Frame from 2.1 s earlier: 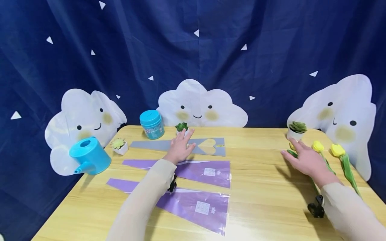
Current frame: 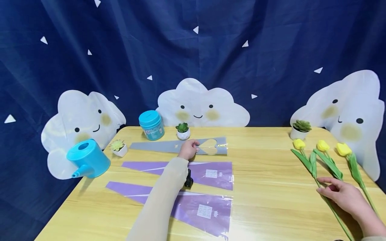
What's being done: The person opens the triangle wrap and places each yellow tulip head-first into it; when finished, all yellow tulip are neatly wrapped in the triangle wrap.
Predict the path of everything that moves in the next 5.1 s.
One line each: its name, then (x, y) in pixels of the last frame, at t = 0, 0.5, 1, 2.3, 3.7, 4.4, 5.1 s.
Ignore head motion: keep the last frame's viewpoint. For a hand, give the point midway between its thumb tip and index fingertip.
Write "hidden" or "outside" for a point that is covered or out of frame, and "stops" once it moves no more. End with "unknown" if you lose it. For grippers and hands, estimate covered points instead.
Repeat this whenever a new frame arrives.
yellow tulip with green stem: (314, 175) (315, 175) (315, 182) (323, 157) (300, 151) (268, 148) (251, 151)
right hand: (318, 184) (319, 187) (319, 188) (311, 158) (281, 148) (254, 148) (239, 152)

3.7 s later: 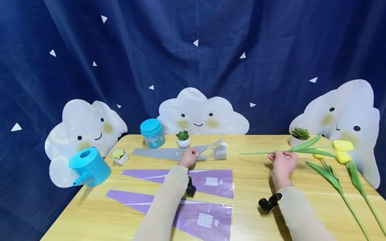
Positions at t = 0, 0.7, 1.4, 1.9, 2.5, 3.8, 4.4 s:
yellow tulip with green stem: (292, 151) (264, 152) (248, 155) (248, 157) (249, 157) (243, 155) (233, 155)
right hand: (281, 154) (254, 154) (239, 158) (249, 149) (256, 147) (251, 155) (241, 155)

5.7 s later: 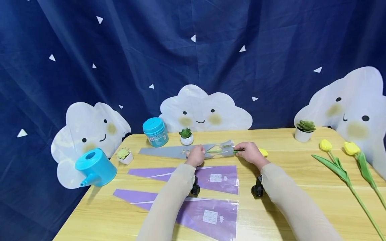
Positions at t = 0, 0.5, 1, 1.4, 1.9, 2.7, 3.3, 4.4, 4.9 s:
yellow tulip with green stem: (224, 151) (223, 151) (225, 152) (223, 153) (218, 152) (210, 152) stops
right hand: (234, 153) (241, 151) (247, 154) (248, 154) (242, 152) (232, 152) (236, 151) (235, 151) (233, 150)

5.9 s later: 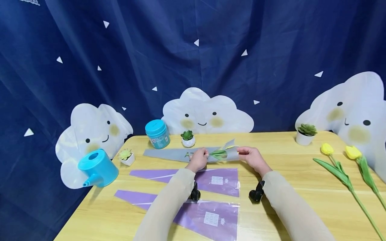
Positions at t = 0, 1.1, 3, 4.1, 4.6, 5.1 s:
yellow tulip with green stem: (210, 155) (210, 153) (196, 152) stops
narrow purple triangle wrap: (198, 179) (198, 179) (198, 179) (187, 178) stops
left hand: (206, 156) (207, 155) (205, 177) stops

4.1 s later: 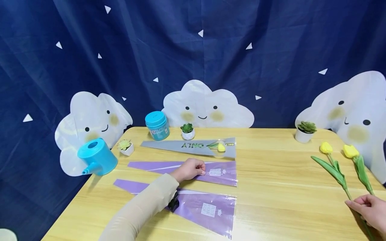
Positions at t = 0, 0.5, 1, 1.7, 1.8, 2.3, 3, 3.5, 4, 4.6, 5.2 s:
yellow tulip with green stem: hidden hidden (340, 181) (323, 163) (321, 160) (309, 150) (293, 157) (287, 163) (273, 166) (253, 166) (255, 166)

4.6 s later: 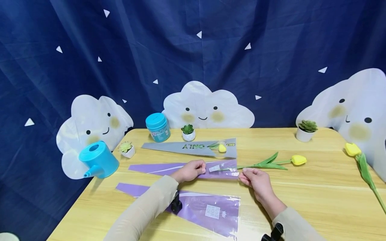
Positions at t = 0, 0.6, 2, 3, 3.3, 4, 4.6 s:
yellow tulip with green stem: (255, 166) (256, 166) (257, 169) (243, 171) (237, 170) (228, 171) (226, 171)
right hand: (242, 171) (261, 159) (273, 168) (258, 172) (253, 173) (244, 173) (257, 175)

